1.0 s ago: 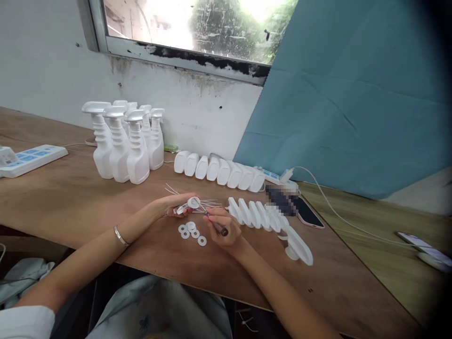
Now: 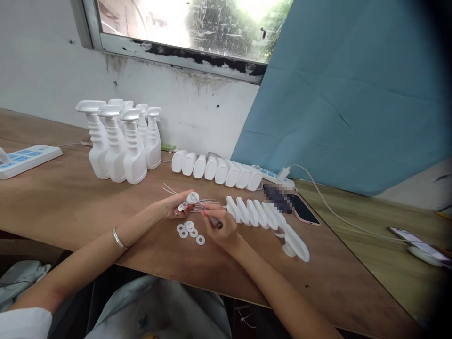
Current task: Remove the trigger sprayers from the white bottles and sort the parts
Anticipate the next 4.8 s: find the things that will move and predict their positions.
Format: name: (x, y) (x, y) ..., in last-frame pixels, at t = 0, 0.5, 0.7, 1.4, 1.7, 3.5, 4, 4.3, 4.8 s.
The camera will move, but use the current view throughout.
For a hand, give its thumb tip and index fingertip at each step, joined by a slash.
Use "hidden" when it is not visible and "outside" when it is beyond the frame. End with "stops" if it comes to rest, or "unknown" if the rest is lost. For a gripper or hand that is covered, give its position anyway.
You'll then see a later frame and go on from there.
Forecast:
white trigger sprayer head: (189, 201) (186, 203) (186, 208) (186, 205) (187, 190) (282, 240) stops
small clear-handled screwdriver: (212, 219) (220, 204) (219, 204) (210, 210) (208, 211) hidden (224, 203) (226, 204) (227, 209)
bunch of thin white tubes: (205, 202) (205, 202) (205, 202) (205, 202) (205, 202) (205, 202) (205, 202) (194, 206) (198, 205)
left hand: (198, 195)/(193, 204) (199, 198)/(190, 206) (197, 204)/(191, 210) (192, 210)/(187, 212) (196, 197)/(185, 192) (251, 195)/(259, 192) (216, 186)/(215, 183) (193, 201)/(191, 187) (184, 210)/(187, 198)
right hand: (204, 216)/(204, 214) (218, 199)/(222, 199) (216, 201)/(221, 201) (207, 204)/(212, 207) (206, 204)/(208, 208) (209, 199)/(206, 200) (215, 196)/(217, 199) (219, 195)/(221, 199) (224, 194)/(223, 202)

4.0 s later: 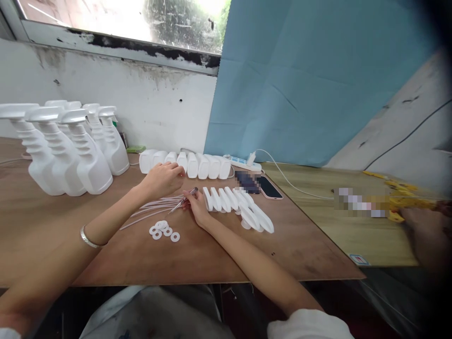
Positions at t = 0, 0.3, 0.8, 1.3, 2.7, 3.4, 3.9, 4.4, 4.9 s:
small clear-handled screwdriver: (189, 196) (190, 196) (189, 201) (179, 201) (165, 236) stops
white plastic bottle: (117, 151) (117, 151) (117, 151) (117, 151) (118, 154) (117, 132) (150, 206) (148, 201) (168, 177)
white trigger sprayer head: (107, 112) (107, 112) (107, 112) (107, 112) (109, 112) (96, 60) (128, 120) (126, 128) (101, 151)
bunch of thin white tubes: (160, 205) (158, 205) (163, 203) (159, 202) (142, 205) stops
left hand: (182, 181)/(182, 178) (163, 200)/(161, 186) (155, 211)/(158, 198) (146, 209)/(150, 196) (121, 122)/(114, 106) (102, 69)/(95, 47) (127, 116)/(115, 108) (141, 142)/(151, 145) (123, 149)/(118, 155)
right hand: (184, 191)/(187, 194) (188, 189)/(191, 192) (193, 187)/(193, 195) (194, 186)/(184, 187) (180, 198)/(181, 198) (178, 198)/(182, 193) (164, 213)/(159, 199) (158, 211)/(159, 203) (181, 194)/(176, 187)

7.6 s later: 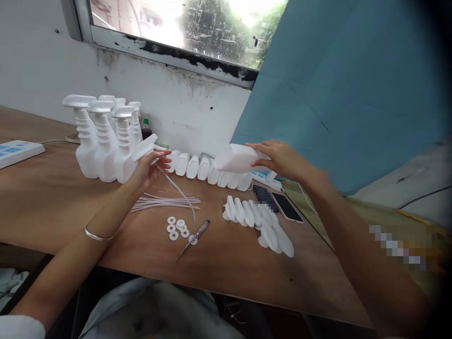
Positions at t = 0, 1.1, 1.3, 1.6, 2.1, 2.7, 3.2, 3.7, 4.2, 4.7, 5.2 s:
small clear-handled screwdriver: (196, 236) (196, 236) (196, 236) (196, 236) (196, 236) (196, 236) (196, 236) (196, 236) (192, 242) (191, 241) (208, 202)
white plastic bottle: (239, 158) (226, 184) stops
white trigger sprayer head: (145, 148) (135, 152) (133, 151) (133, 152) (155, 166) (152, 172) (139, 163) (149, 159) (175, 179) (175, 177) (176, 183)
thin white dip tube: (179, 190) (174, 188) (174, 187) (174, 188) (192, 214) (198, 213) (169, 189) (174, 198) hidden hidden hidden
left hand: (163, 154)/(169, 152) (149, 157)/(153, 153) (147, 157)/(149, 153) (147, 156)/(150, 153) (167, 166)/(175, 167) (160, 174)/(164, 175) (153, 160)/(152, 165) (155, 160)/(163, 166) (178, 184)/(175, 174) (180, 181)/(179, 170) (183, 188)/(185, 179)
right hand: (249, 162)/(246, 149) (235, 191)/(233, 181) (236, 191)/(235, 180) (240, 188)/(237, 176) (157, 177)/(166, 188) (158, 184)/(159, 195) (196, 156)/(192, 163) (199, 194)/(201, 189) (201, 228)/(196, 218) (203, 242)/(202, 231) (210, 202)/(214, 202)

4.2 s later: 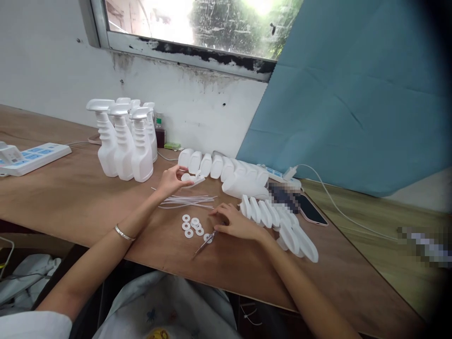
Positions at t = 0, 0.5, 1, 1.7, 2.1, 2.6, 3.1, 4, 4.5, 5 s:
small clear-handled screwdriver: (208, 241) (207, 241) (224, 202) (218, 218) (216, 226) (223, 230) (225, 229) (223, 228) (220, 227) (229, 213)
white trigger sprayer head: (189, 178) (189, 176) (190, 182) (196, 195) (196, 199) (199, 205) stops
white ring gasket: hidden hidden (193, 181) (198, 195) (197, 199) (200, 205) (199, 206) (198, 207) (198, 205) (199, 209)
left hand: (192, 183)/(189, 172) (194, 180)/(194, 169) (197, 187)/(200, 178) (202, 201)/(205, 198) (200, 206)/(202, 205) (201, 212)/(205, 212) (201, 213)/(204, 213) (198, 214)/(199, 214) (199, 211)/(200, 212) (199, 216)/(200, 217)
right hand: (216, 227)/(210, 217) (219, 241)/(217, 231) (225, 201)/(229, 201) (212, 220)/(217, 223) (210, 224)/(208, 224) (212, 220)/(211, 221) (213, 218)/(212, 221) (211, 216)/(210, 220) (207, 216)/(205, 220) (214, 210)/(217, 211)

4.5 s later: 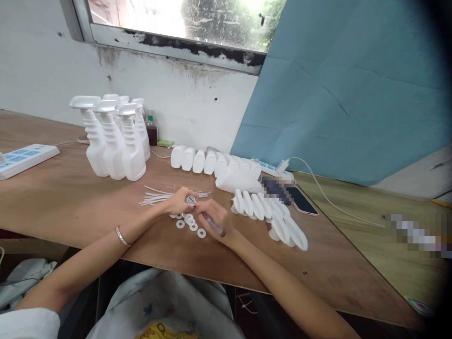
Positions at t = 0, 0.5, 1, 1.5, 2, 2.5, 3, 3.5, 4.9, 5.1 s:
small clear-handled screwdriver: (212, 221) (220, 207) (220, 206) (220, 207) (220, 208) (208, 216) (215, 202) hidden (192, 210) (192, 210)
white trigger sprayer head: (190, 201) (191, 204) (189, 212) (187, 211) (175, 199) (176, 202) (186, 185) (198, 192) (300, 234) (301, 234)
white ring gasket: (191, 201) (191, 205) (190, 213) (188, 213) (178, 204) (179, 213) stops
left hand: (192, 207)/(193, 207) (192, 212)/(193, 212) (187, 220)/(189, 220) (181, 216)/(184, 218) (172, 206)/(177, 207) (175, 210)/(180, 214) (189, 189)/(192, 186) (199, 187)/(197, 182) (197, 185)/(195, 186) (197, 185)/(195, 186)
right hand: (199, 211)/(198, 215) (206, 205)/(210, 205) (205, 208)/(209, 208) (205, 212)/(208, 208) (212, 198)/(209, 208) (200, 207)/(195, 209) (206, 201)/(207, 200) (198, 206)/(204, 196) (290, 227)/(297, 226) (296, 229)/(302, 227)

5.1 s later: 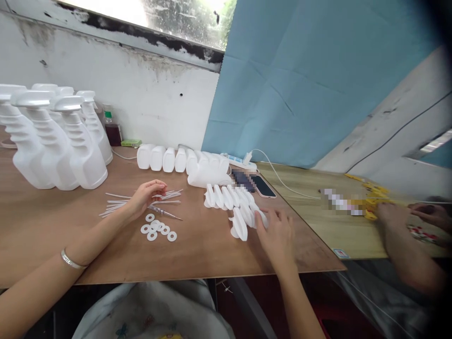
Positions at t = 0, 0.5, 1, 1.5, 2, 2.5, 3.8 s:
white trigger sprayer head: (239, 224) (239, 224) (239, 224) (239, 224) (239, 224) (247, 221) (254, 217)
white trigger sprayer head: (261, 218) (262, 212) (263, 212) (261, 207) stops
right hand: (258, 213)/(263, 210) (268, 220)/(269, 216) (267, 218)/(271, 214) (256, 222)/(257, 215) (260, 222)/(263, 214) (246, 223)/(247, 219) (249, 216)/(254, 209)

